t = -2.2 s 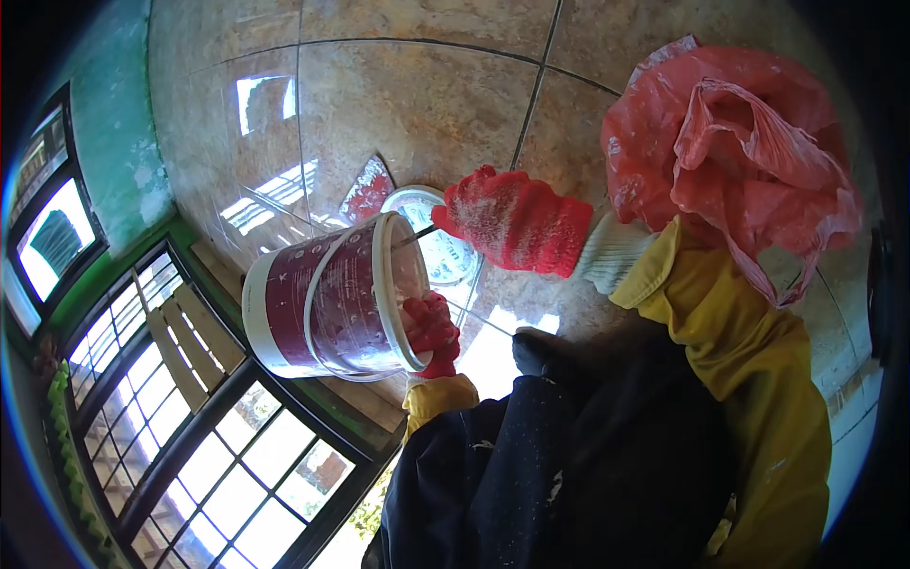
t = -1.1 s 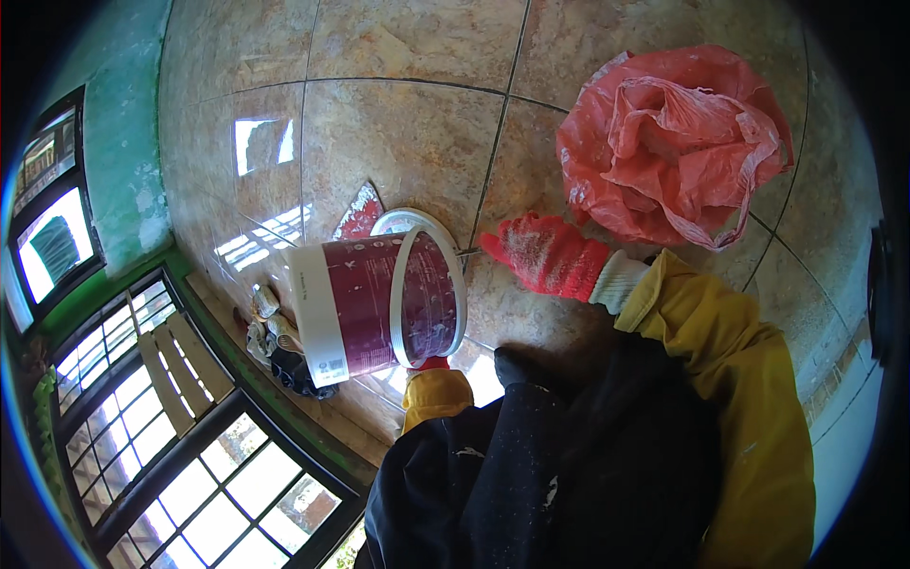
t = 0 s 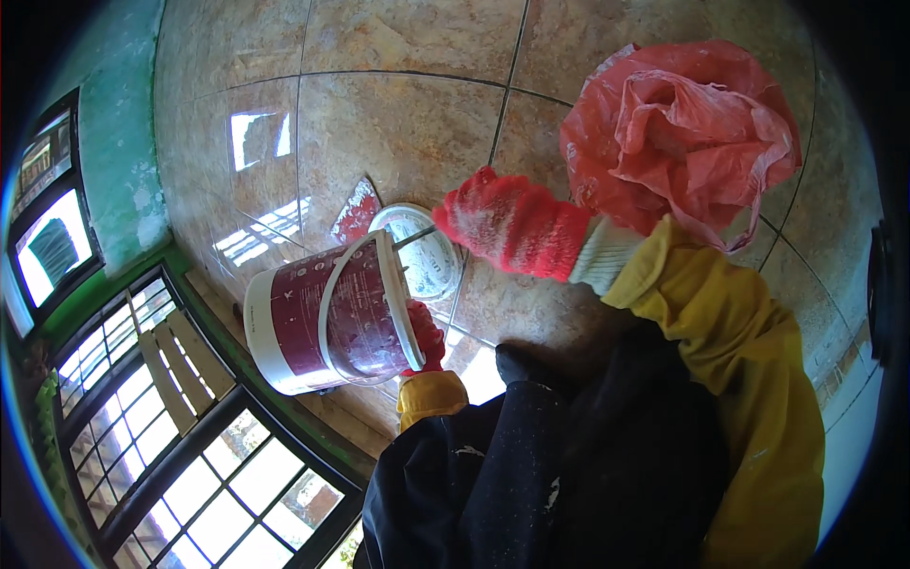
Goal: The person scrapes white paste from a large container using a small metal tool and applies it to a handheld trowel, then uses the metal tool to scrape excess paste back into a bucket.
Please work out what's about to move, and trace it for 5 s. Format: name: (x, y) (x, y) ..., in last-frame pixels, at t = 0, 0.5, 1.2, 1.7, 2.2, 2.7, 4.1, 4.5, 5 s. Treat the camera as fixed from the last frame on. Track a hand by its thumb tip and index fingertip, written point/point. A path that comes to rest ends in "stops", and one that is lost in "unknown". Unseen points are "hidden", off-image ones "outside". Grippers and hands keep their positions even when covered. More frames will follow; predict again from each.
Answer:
thin metal scraping tool: (414, 238) (411, 236) (411, 231) (421, 239) (403, 234) (398, 217) (396, 238) (389, 224) (400, 247)
left hand: (422, 324)/(415, 305) (399, 327)/(403, 315) (406, 328)/(404, 326) (399, 329)/(400, 323) (400, 325)/(404, 314) (403, 311)/(405, 296) (402, 314)/(405, 302) (395, 318)/(401, 307) (403, 325)/(402, 314)
right hand: (475, 224)/(459, 207) (465, 217)/(454, 202) (481, 203)/(473, 193) (478, 202)/(464, 191) (449, 207)/(436, 197) (467, 188)/(431, 180) (450, 180)/(417, 181) (462, 179)/(426, 174) (462, 182)/(430, 177)

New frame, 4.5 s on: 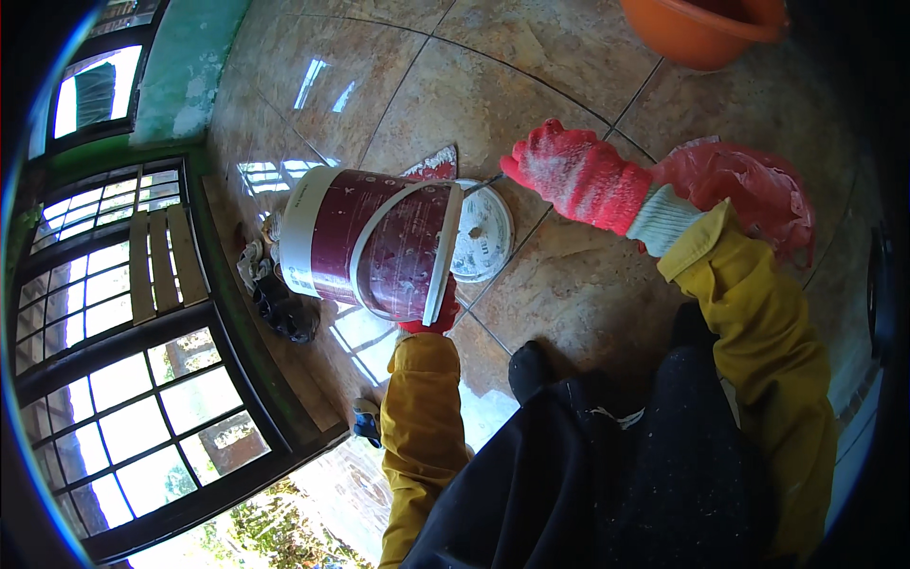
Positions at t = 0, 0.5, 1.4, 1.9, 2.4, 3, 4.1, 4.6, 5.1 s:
maroon and white plastic bucket: (370, 240) (367, 244) (369, 239) (365, 238) (369, 243) (361, 246) (349, 258) (335, 268) (336, 272)
thin metal scraping tool: (482, 185) (482, 208) (482, 205) (479, 231) (495, 212) (485, 217) (440, 210) (378, 203) (369, 210)
left hand: (423, 282)/(432, 274) (429, 291)/(431, 281) (424, 278)/(435, 275) (436, 279)/(435, 276) (449, 288)/(437, 274) (441, 288)/(435, 285) (434, 273)/(403, 289) (411, 284)/(398, 308) (414, 293)/(397, 315)
right hand: (559, 177)/(534, 159) (559, 179)/(536, 163) (556, 179)/(534, 166) (562, 200)/(538, 182) (576, 210)/(554, 182) (570, 198)/(548, 179) (474, 212)/(469, 197) (444, 223)/(436, 209) (421, 216)/(417, 196)

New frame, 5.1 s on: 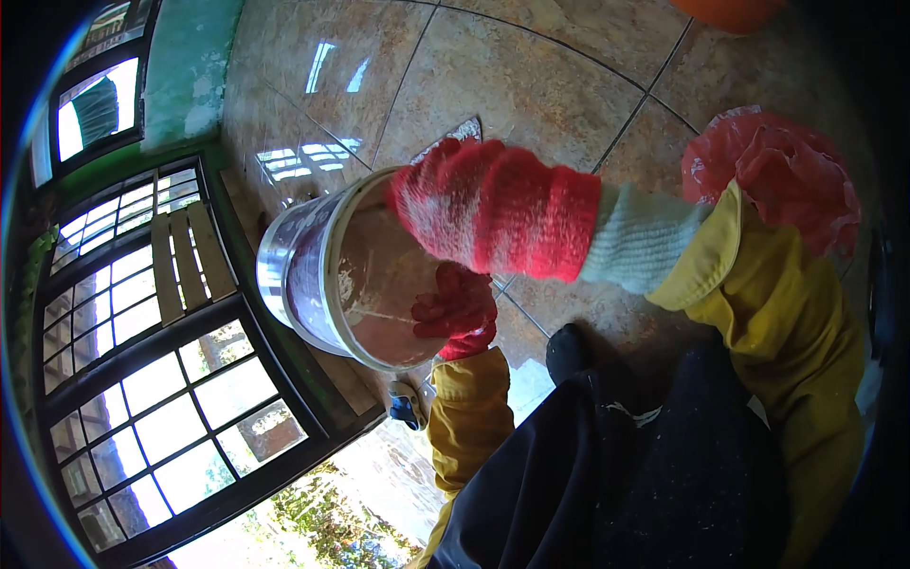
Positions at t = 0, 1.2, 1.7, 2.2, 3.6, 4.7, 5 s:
maroon and white plastic bucket: (353, 270) (345, 274) (357, 273) (360, 277) (344, 292) stops
thin metal scraping tool: (378, 206) (392, 191) (427, 218) (424, 190) (396, 279) (383, 264) (401, 268)
left hand: (439, 285)/(422, 310) (444, 281)/(432, 291) (460, 277)/(457, 281) (451, 283)/(448, 287) (451, 278)/(434, 283) stops
right hand: (438, 207)/(432, 185) (464, 192)/(453, 170) (482, 195)/(472, 183) (518, 199)/(492, 180) (469, 281)/(465, 253) (435, 316)/(435, 268) (447, 326)/(443, 287)

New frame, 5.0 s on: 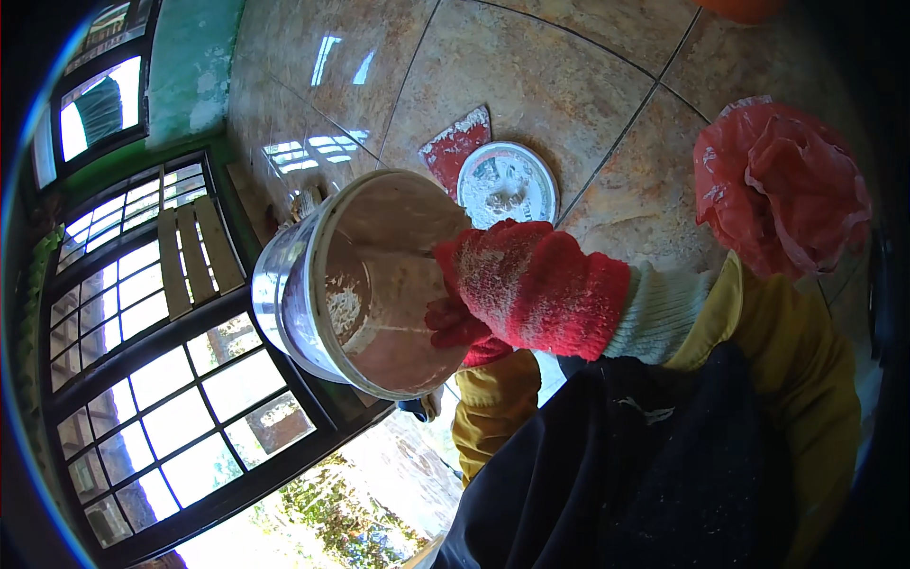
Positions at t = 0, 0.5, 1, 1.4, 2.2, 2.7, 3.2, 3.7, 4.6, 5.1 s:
maroon and white plastic bucket: (360, 284) (353, 289) (354, 284) (354, 287) (348, 286) (356, 265) (366, 258) (364, 260) (371, 258) (374, 253)
thin metal scraping tool: (415, 253) (418, 294) (394, 208) (421, 216) (418, 199) (459, 181) (449, 262) (484, 259) (500, 264) (518, 244)
left hand: (458, 266)/(448, 268) (458, 271)/(453, 267) (456, 273)/(457, 267) (460, 272)/(475, 270) (458, 270)/(478, 269) (457, 264)/(487, 258) (451, 258)/(463, 259) (447, 260)/(460, 258) (468, 273)/(456, 260) (467, 269)/(470, 255)
right hand: (461, 312)/(457, 273) (437, 333)/(426, 294) (463, 198)/(436, 177) (477, 175)/(453, 159) (516, 173)/(496, 156) (541, 164)/(517, 140) (524, 274)/(488, 244) (551, 280)/(524, 251) (556, 277)/(541, 261) (579, 272)/(571, 255)

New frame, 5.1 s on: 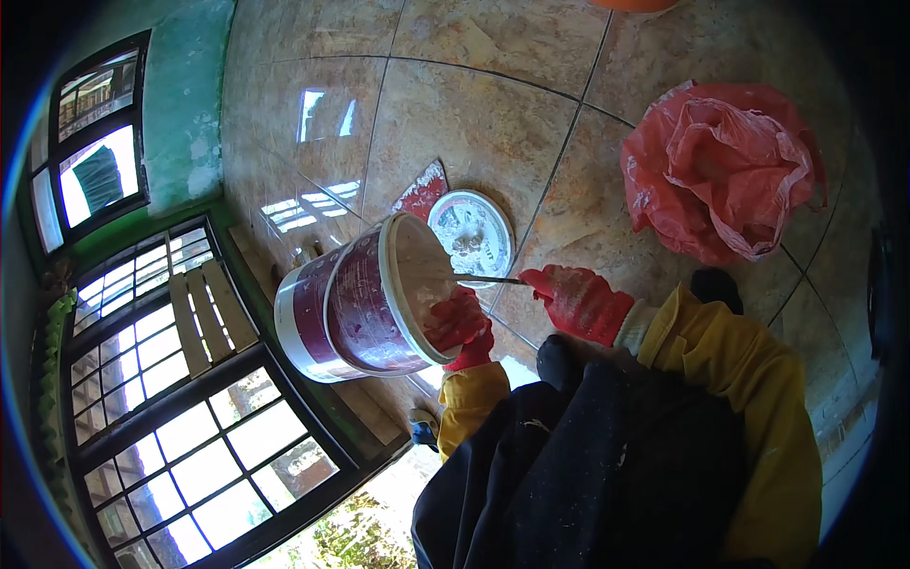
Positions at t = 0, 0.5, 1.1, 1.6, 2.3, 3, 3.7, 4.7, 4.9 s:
maroon and white plastic bucket: (365, 302) (374, 296) (376, 293) (372, 289) (367, 278) (377, 267) (373, 262) (366, 271) (361, 280)
thin metal scraping tool: (481, 279) (483, 277) (483, 241) (464, 199) (470, 214) (467, 190) (472, 205) (453, 191) (448, 206)
left hand: (450, 306)/(449, 293) (448, 307)/(446, 298) (475, 307)/(460, 293) (465, 303)/(458, 292) (439, 297)/(443, 290) (449, 297)/(458, 283) (445, 290)/(445, 281) (444, 288)/(437, 279) (440, 291)/(436, 281)
right hand: (540, 295)/(530, 281) (536, 293)/(528, 280) (547, 250)/(526, 231) (533, 180)/(510, 169) (533, 171)/(520, 162) (521, 167)/(515, 158) (512, 174)/(502, 164) (503, 175)/(501, 164) (504, 183)/(506, 167)

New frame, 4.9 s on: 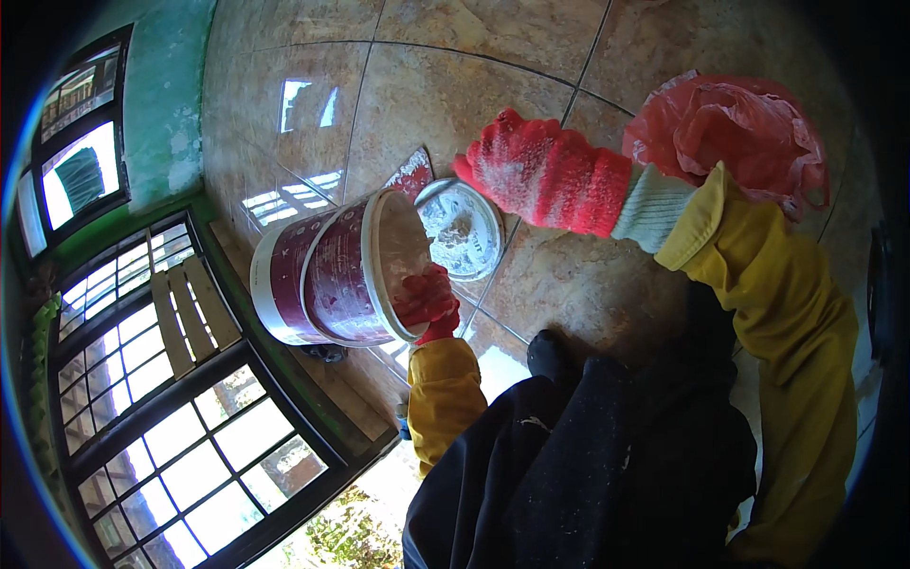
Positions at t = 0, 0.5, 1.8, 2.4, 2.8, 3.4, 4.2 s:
maroon and white plastic bucket: (343, 272) (341, 272) (357, 263) (354, 267) (349, 273) (346, 298) (344, 301)
thin metal scraping tool: (435, 193) (451, 205) (462, 191) (468, 195) (464, 206) (422, 256) (372, 268)
left hand: (426, 282)/(421, 271) (420, 286)/(423, 277) (420, 279)/(439, 267) (420, 285)/(430, 277) (425, 290)/(427, 283) (427, 289)/(415, 286) (435, 292)/(424, 290)
right hand: (496, 169)/(499, 151) (532, 167)/(514, 152) (531, 147)/(517, 136) (554, 150)/(527, 134) (540, 173)/(525, 160) (470, 257)/(458, 238) (418, 303)/(416, 268)

